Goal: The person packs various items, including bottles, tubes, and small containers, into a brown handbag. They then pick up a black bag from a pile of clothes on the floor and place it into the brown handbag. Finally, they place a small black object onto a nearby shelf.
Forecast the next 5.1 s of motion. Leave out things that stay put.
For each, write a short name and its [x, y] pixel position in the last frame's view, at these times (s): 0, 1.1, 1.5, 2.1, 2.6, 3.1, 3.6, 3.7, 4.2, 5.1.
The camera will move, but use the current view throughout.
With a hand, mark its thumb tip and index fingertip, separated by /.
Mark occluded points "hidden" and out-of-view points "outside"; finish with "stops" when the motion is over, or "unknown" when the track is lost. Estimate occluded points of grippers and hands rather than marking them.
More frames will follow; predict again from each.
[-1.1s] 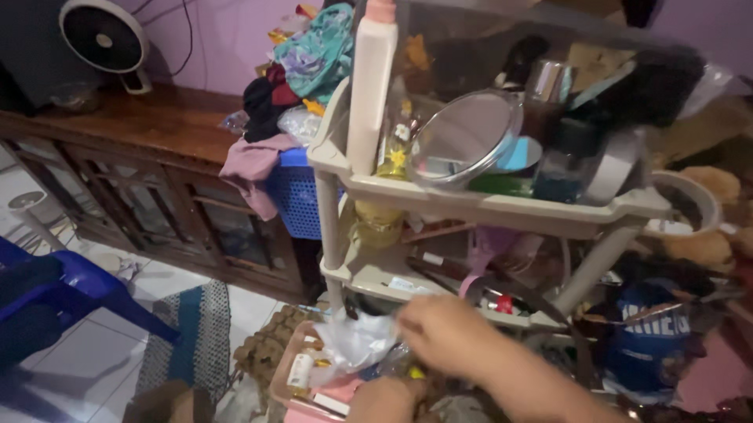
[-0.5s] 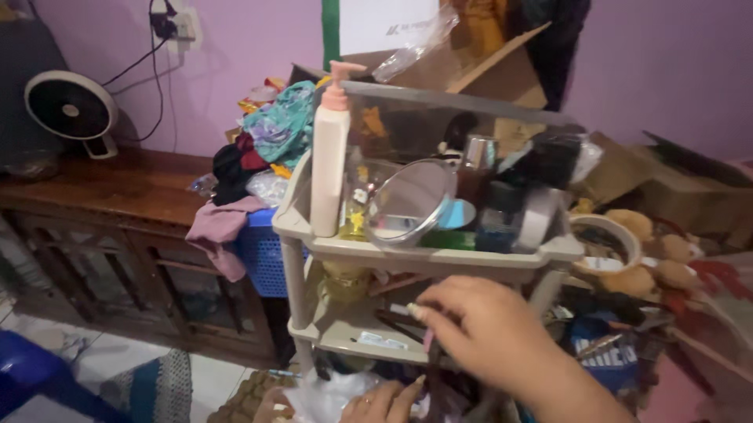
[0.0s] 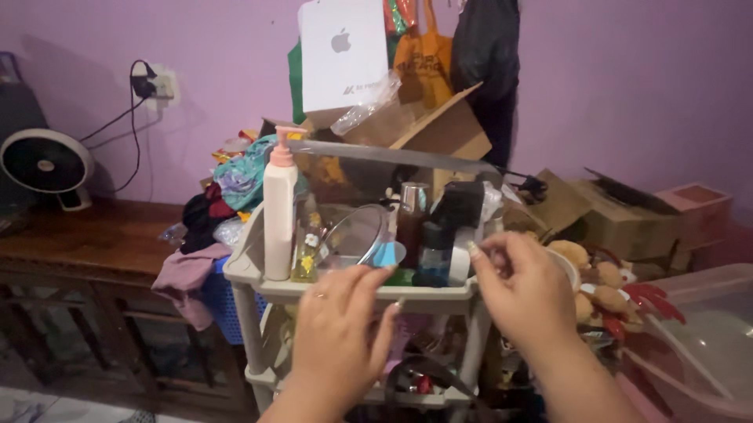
black pouch: [459, 206] [543, 199] [454, 405] outside hidden hidden hidden hidden hidden hidden
round mirror with clear frame: [355, 239] [355, 239] [355, 239] [355, 239] [355, 239] [355, 239] [355, 239] [355, 239] [359, 234] [451, 210]
left hand: [395, 312]/[387, 268] [458, 275]/[423, 207] outside outside outside outside [416, 406]/[427, 381] [406, 347]/[414, 314] [342, 245]/[357, 215] [422, 224]/[392, 201]
right hand: [473, 257]/[485, 249] [521, 221]/[578, 172] [451, 394]/[445, 338] outside outside outside [451, 290]/[453, 280] [451, 261]/[457, 245] [387, 273]/[393, 222] [505, 262]/[509, 193]

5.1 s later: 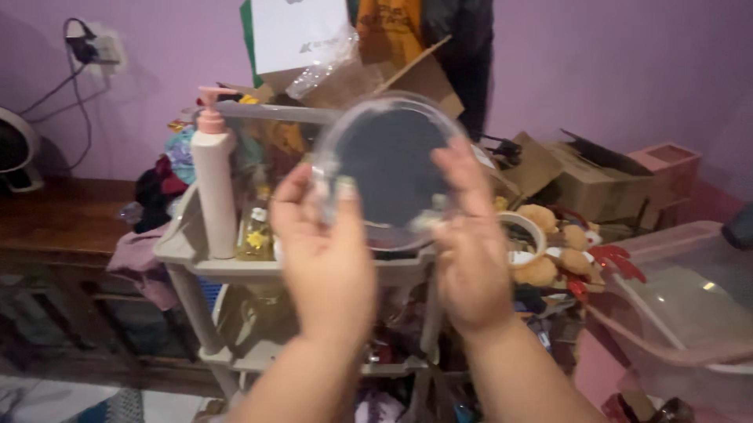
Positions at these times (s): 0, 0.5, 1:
round mirror with clear frame: [391, 173] [527, 258] [497, 248]
left hand: [351, 190]/[319, 165] [518, 255]/[515, 253] [500, 258]/[510, 268]
right hand: [444, 228]/[447, 151] [556, 257]/[556, 253] [515, 272]/[520, 254]

